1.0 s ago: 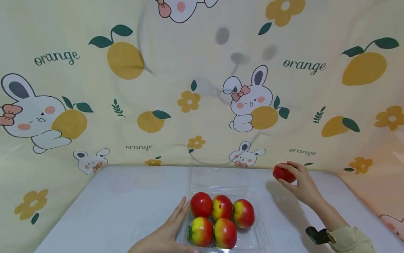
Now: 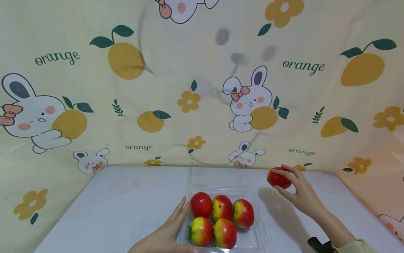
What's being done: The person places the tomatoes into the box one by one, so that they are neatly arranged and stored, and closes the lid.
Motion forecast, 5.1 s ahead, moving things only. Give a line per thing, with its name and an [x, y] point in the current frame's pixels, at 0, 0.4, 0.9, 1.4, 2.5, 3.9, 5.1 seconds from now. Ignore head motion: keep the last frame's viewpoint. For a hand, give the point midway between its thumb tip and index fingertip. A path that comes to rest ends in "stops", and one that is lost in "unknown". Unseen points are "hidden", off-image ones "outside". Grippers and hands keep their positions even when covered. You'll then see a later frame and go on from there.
red and yellow tomato: [279, 178] [277, 181] [275, 186] [273, 190] [263, 203] [250, 232] [250, 232]
right hand: [278, 180] [276, 183] [275, 188] [273, 191] [267, 200] [259, 220] [252, 233]

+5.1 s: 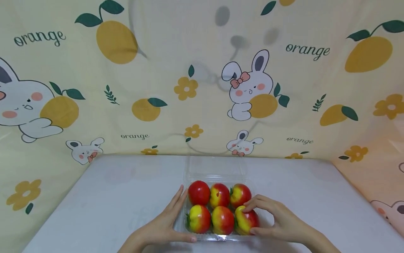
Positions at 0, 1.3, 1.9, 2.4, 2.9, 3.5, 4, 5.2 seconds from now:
right hand: [250, 222] [251, 176] [253, 168] [251, 168] [250, 168] [249, 169] [250, 168] [252, 161]

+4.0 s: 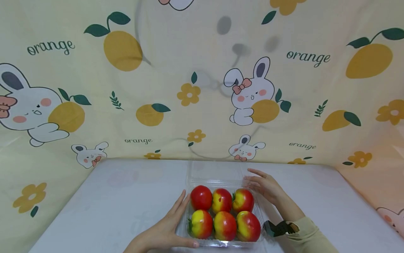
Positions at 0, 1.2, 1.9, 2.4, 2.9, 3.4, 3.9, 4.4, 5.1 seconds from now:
clear plastic box with hinged lid: [223, 207] [223, 202] [225, 198] [225, 199] [225, 200] stops
right hand: [252, 173] [254, 166] [254, 161] [257, 158] [261, 158] [261, 160] [263, 160] [263, 165] [260, 174]

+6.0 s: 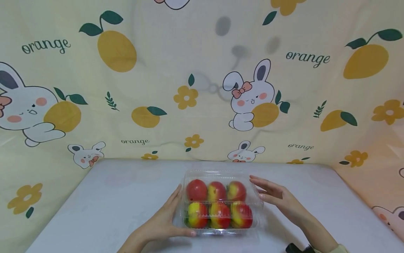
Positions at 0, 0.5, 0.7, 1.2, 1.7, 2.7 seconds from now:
left hand: [193, 206] [189, 206] [189, 205] [188, 197] [187, 204] [187, 209]
right hand: [258, 186] [258, 190] [258, 192] [258, 194] [260, 198] [263, 209]

